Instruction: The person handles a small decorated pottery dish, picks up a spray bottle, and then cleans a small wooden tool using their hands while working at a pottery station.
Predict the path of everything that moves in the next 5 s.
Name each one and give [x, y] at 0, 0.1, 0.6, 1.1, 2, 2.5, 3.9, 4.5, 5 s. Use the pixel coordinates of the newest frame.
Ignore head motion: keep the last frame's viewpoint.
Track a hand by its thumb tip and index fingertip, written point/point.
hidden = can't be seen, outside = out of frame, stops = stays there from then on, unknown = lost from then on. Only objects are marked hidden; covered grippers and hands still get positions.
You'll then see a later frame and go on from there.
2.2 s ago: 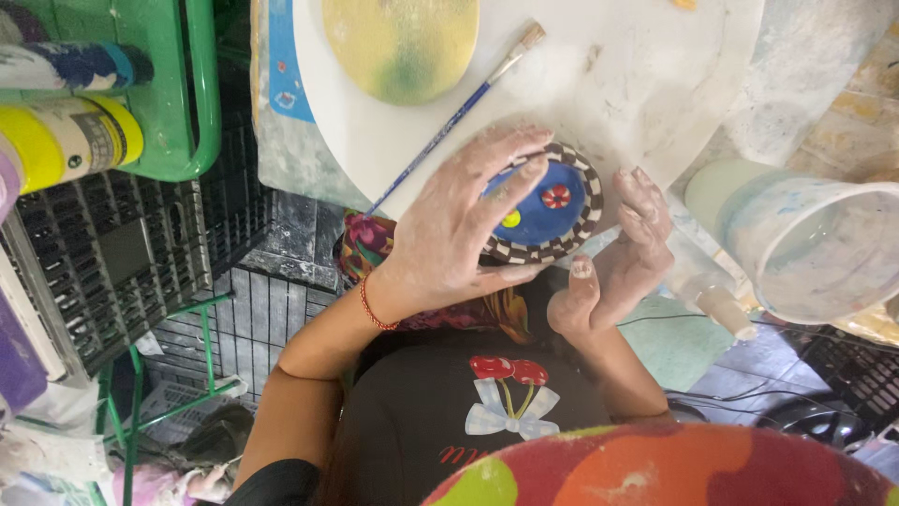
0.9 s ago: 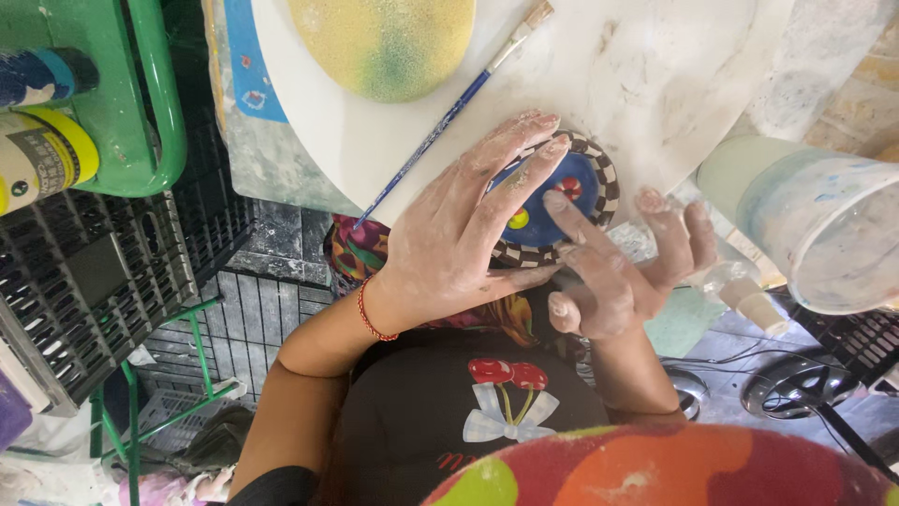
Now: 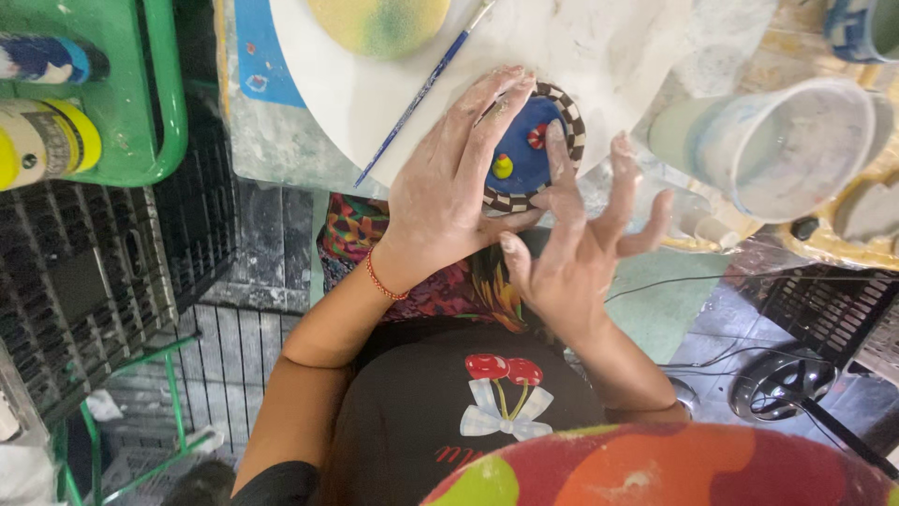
blue pottery dish with checkered rim: [525, 146] [521, 143] [523, 140] [529, 140] [530, 145] [551, 146] [582, 129] stops
small clear spray bottle: [698, 222] [698, 222] [698, 222] [698, 222] [698, 222] [698, 222] [698, 222] [724, 207] [763, 191]
translucent plastic water container: [770, 148] [770, 148] [770, 148] [770, 148] [770, 148] [770, 148] hidden outside outside
left hand: [545, 201]/[518, 87] [543, 198]/[517, 80] [551, 210]/[516, 81] [560, 209]/[528, 81] [568, 208]/[559, 86] [610, 198]/[618, 82] [708, 244]/[754, 171] [694, 225]/[751, 151] [713, 249]/[748, 162]
right hand: [507, 230]/[557, 182] [498, 239]/[556, 190] [486, 236]/[549, 196] [478, 255]/[546, 211] [595, 260]/[632, 243] [879, 351]/[845, 316] unknown

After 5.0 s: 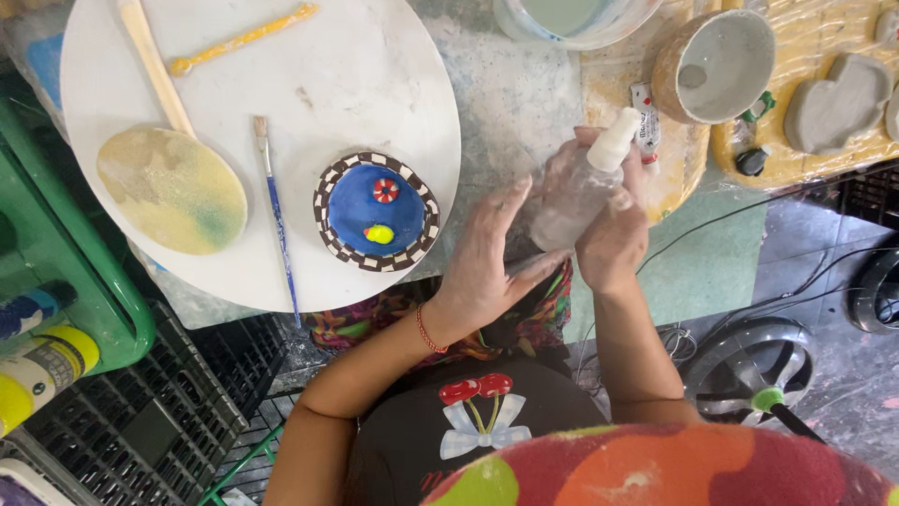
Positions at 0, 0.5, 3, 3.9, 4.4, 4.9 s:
small clear spray bottle: [583, 186] [615, 194] [485, 243] stops
flat wooden pottery tool: [155, 66] [155, 66] [155, 66] [155, 66] [153, 83] [237, 71]
left hand: [560, 260]/[524, 184] [527, 266]/[504, 209] [478, 268]/[453, 208] [467, 271]/[446, 207] [459, 274]/[434, 206] [453, 276]/[426, 215]
right hand: [626, 192]/[588, 141] [593, 199]/[689, 153] unknown

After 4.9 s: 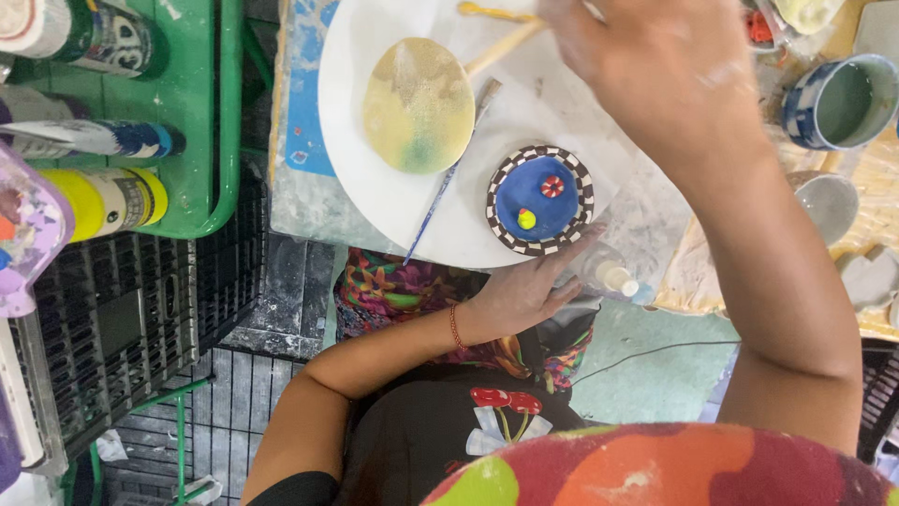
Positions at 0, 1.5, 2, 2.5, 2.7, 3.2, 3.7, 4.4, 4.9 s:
small clear spray bottle: [607, 271] [552, 320] [553, 318] [555, 319] stops
flat wooden pottery tool: [508, 45] [660, 321] [657, 272] [723, 207] [686, 214] [667, 271] [700, 202] [685, 223] [693, 195]
round yellow-green sponge: [419, 105] [454, 79] stops
left hand: [579, 286]/[596, 224] [571, 326]/[587, 288] [578, 331]/[586, 286] [576, 333]/[588, 288] [576, 328]/[588, 284] stops
right hand: [594, 40]/[581, 23] [672, 318]/[679, 312] [680, 271]/[682, 268] [737, 184]/[735, 186] [714, 220]/[712, 216] [699, 269]/[695, 267] [743, 198]/[741, 197] [721, 220]/[721, 217] [741, 205]/[734, 195]

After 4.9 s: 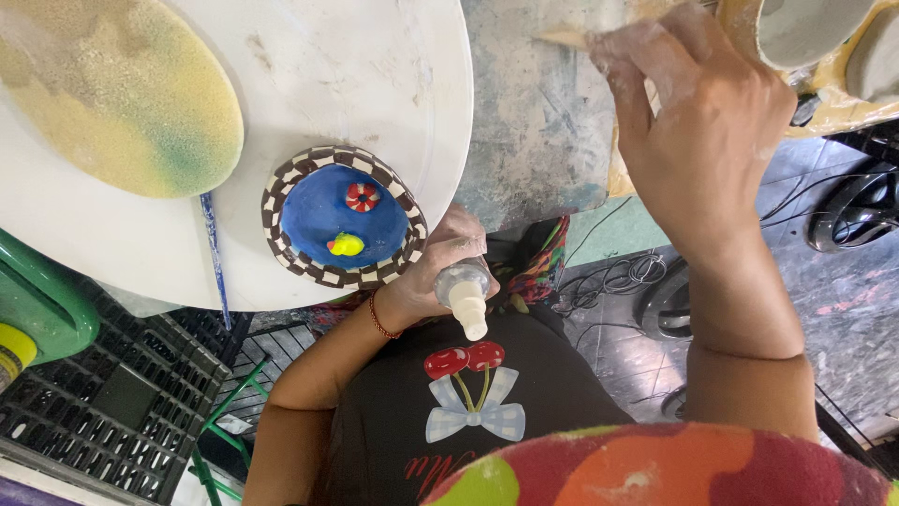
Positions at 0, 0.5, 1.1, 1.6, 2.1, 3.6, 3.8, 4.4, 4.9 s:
flat wooden pottery tool: [593, 48] [599, 81] [605, 113] hidden hidden hidden [581, 152] [579, 44] [559, 63]

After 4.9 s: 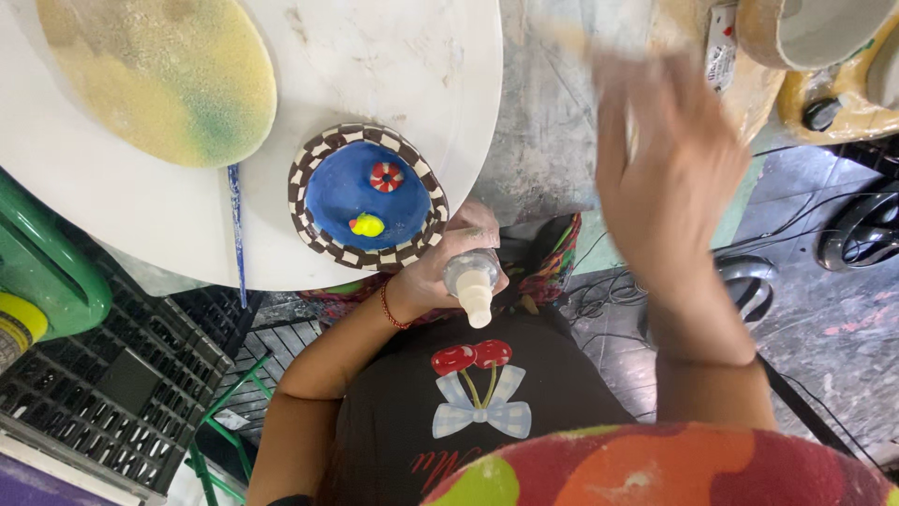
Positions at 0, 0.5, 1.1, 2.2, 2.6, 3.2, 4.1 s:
flat wooden pottery tool: [590, 56] [554, 52] hidden hidden hidden hidden hidden
right hand: [616, 104]/[606, 84] [580, 82]/[566, 68] [610, 22]/outside [700, 6]/outside outside outside outside

